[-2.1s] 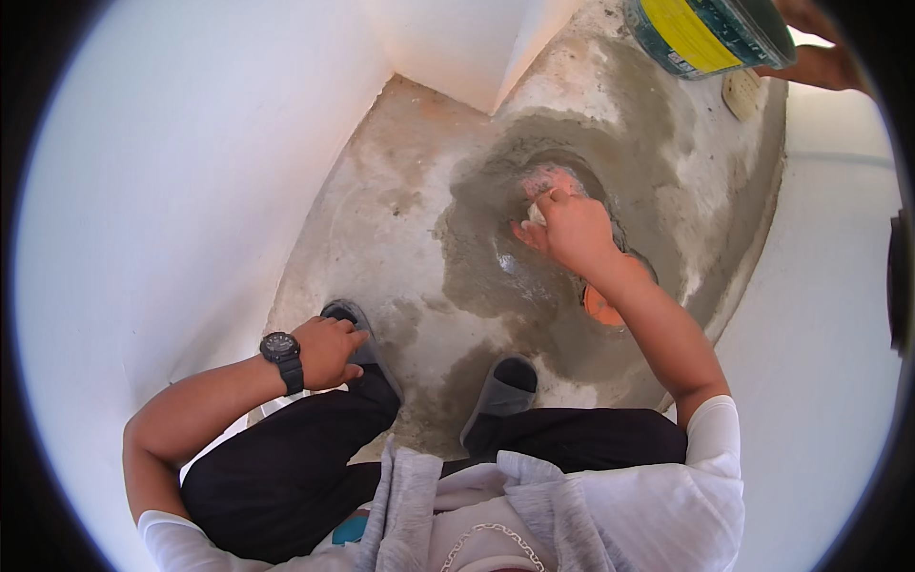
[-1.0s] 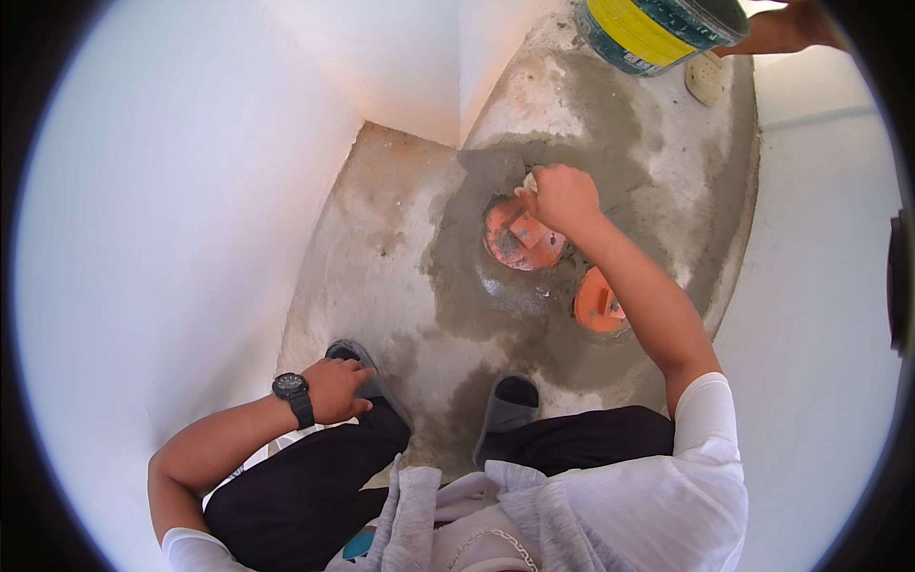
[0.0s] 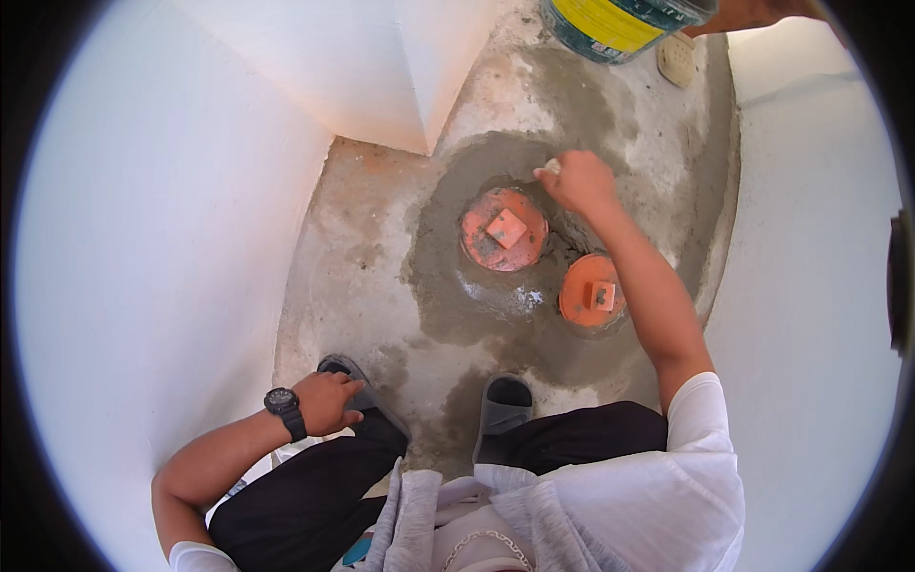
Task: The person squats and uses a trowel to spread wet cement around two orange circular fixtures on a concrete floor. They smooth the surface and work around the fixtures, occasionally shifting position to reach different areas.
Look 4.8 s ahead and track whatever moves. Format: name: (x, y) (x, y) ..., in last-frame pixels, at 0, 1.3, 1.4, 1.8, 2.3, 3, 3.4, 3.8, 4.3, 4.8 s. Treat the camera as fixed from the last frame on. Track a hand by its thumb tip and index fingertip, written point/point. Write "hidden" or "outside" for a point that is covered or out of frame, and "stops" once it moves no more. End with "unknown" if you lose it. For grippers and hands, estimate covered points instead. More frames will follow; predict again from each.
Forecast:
pointed metal trowel with pale handle: (532, 172) (500, 162) (505, 157) (522, 178) (533, 171) (545, 167) (547, 183) (568, 176) (548, 196) (567, 200)
right hand: (539, 172)/(560, 174) (525, 172)/(522, 171) (529, 167)/(527, 161) (545, 199)/(544, 185) (550, 183)/(553, 169) (563, 193)/(570, 176) (561, 210)/(573, 197) (573, 202)/(587, 196) (551, 223)/(567, 215) (566, 223)/(586, 219)

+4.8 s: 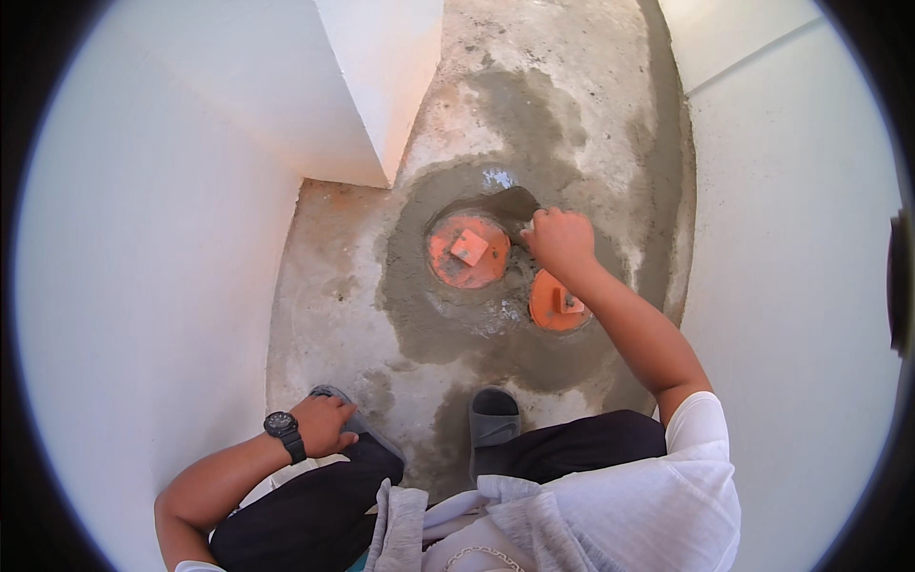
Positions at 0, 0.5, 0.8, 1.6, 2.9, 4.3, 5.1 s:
pointed metal trowel with pale handle: (523, 213) (514, 223) (526, 231) (549, 250) (489, 197) (505, 194) (435, 217)
right hand: (525, 234)/(543, 228) (513, 246)/(533, 240) (523, 250)/(545, 245) (548, 263)/(570, 263) (499, 202)/(517, 193) (515, 190)/(535, 188) (441, 226)/(454, 244)

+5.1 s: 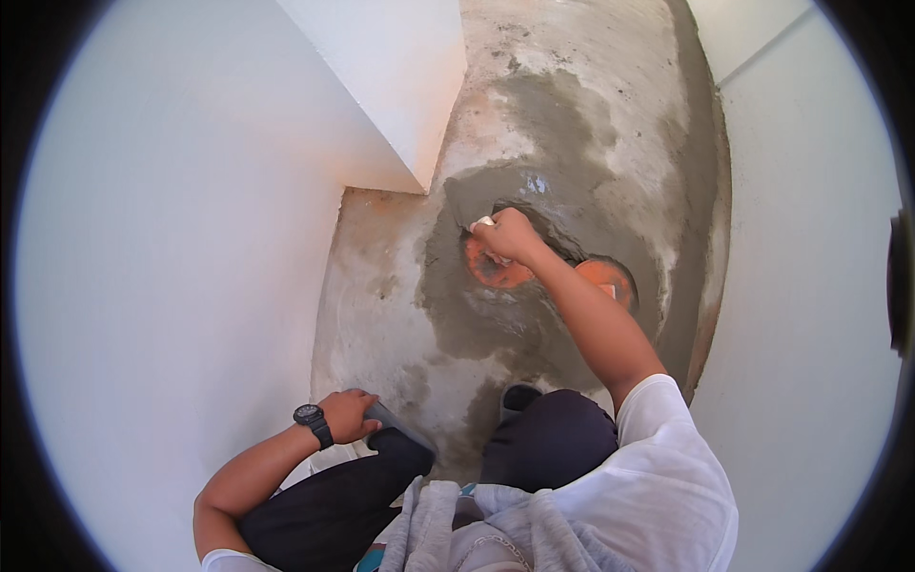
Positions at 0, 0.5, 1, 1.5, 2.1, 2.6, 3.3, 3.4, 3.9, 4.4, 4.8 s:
pointed metal trowel with pale handle: (470, 220) (518, 200) (523, 207) (509, 197) (575, 242) (602, 184) (591, 228) (603, 234) (590, 238) (639, 209) (595, 236)
right hand: (476, 229)/(490, 245) (519, 202)/(525, 226) (522, 214)/(523, 228) (504, 200)/(501, 219) (576, 246)/(570, 262) (617, 189)/(631, 179) (614, 233)/(626, 221) (622, 232)/(634, 221) (611, 245)/(624, 239) (639, 234)/(654, 231) (594, 271)/(608, 265)

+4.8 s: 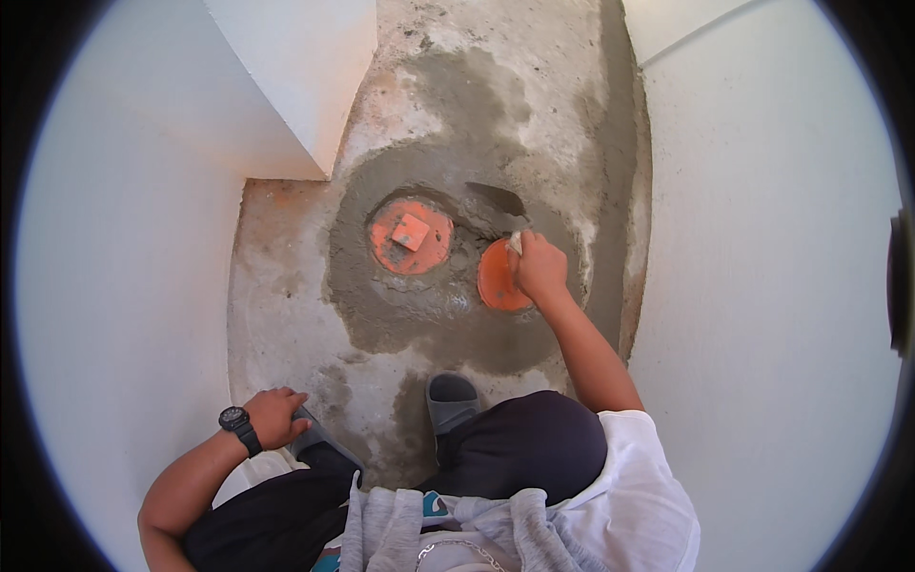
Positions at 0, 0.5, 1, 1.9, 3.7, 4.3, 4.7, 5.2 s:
pointed metal trowel with pale handle: (509, 213) (509, 195) (518, 154) (508, 203) (520, 199) (574, 195) (496, 215) (520, 216)
left hand: (308, 426)/(304, 397) (308, 423)/(304, 396) (305, 422)/(300, 395) (308, 426)/(303, 399) (314, 433)/(311, 405) (317, 425)/(315, 394) (324, 428)/(322, 399) (325, 429)/(324, 398)
right hand: (510, 250)/(525, 243) (506, 232)/(521, 226) (514, 186)/(528, 183) (530, 208)/(549, 202) (538, 209)/(556, 206) (574, 201)/(592, 207) (511, 219)/(535, 226) (525, 226)/(548, 238)

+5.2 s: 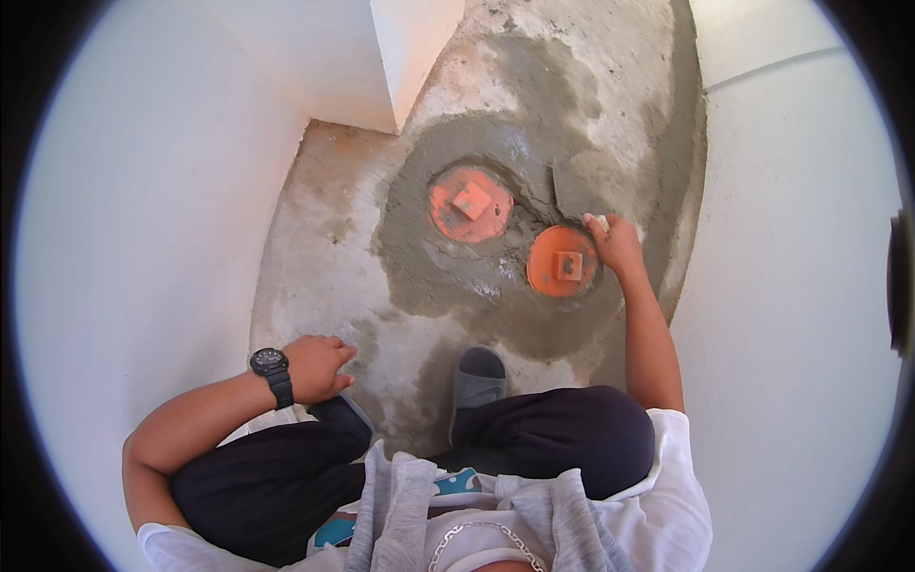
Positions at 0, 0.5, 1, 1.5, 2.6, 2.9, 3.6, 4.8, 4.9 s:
pointed metal trowel with pale handle: (578, 207) (471, 157) (518, 161) (533, 175) (559, 159) (518, 153) (523, 157) (536, 201) (537, 202)
right hand: (582, 217)/(600, 234) (481, 168)/(501, 181) (522, 171)/(535, 185) (538, 190)/(548, 206) (571, 193)/(587, 179) (540, 174)/(551, 160) (539, 176)/(553, 167) (532, 222)/(554, 223) (535, 225)/(558, 226)

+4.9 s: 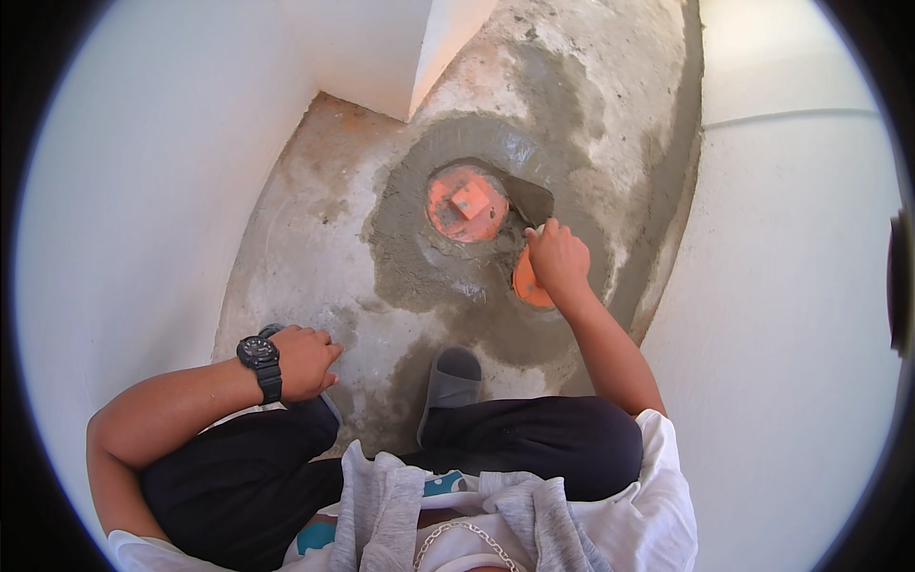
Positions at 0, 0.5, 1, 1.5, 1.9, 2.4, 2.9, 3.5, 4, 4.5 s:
pointed metal trowel with pale handle: (533, 210) (523, 215) (540, 239) (502, 262) (474, 246) (490, 269) (506, 265) (563, 238) (556, 239) (528, 263)
left hand: (330, 382)/(332, 351) (329, 382)/(332, 353) (330, 379)/(333, 350) (327, 377)/(320, 358) (315, 389)/(298, 375) (315, 392)/(292, 379) (315, 389)/(293, 375) (320, 386)/(299, 369) stops
right hand: (529, 233)/(549, 237) (514, 240)/(535, 242) (530, 258)/(553, 261) (528, 274)/(539, 255) (491, 252)/(508, 244) (508, 269)/(523, 256) (529, 265)/(539, 252) (584, 256)/(587, 251) (578, 257)/(580, 248) (554, 285)/(562, 265)

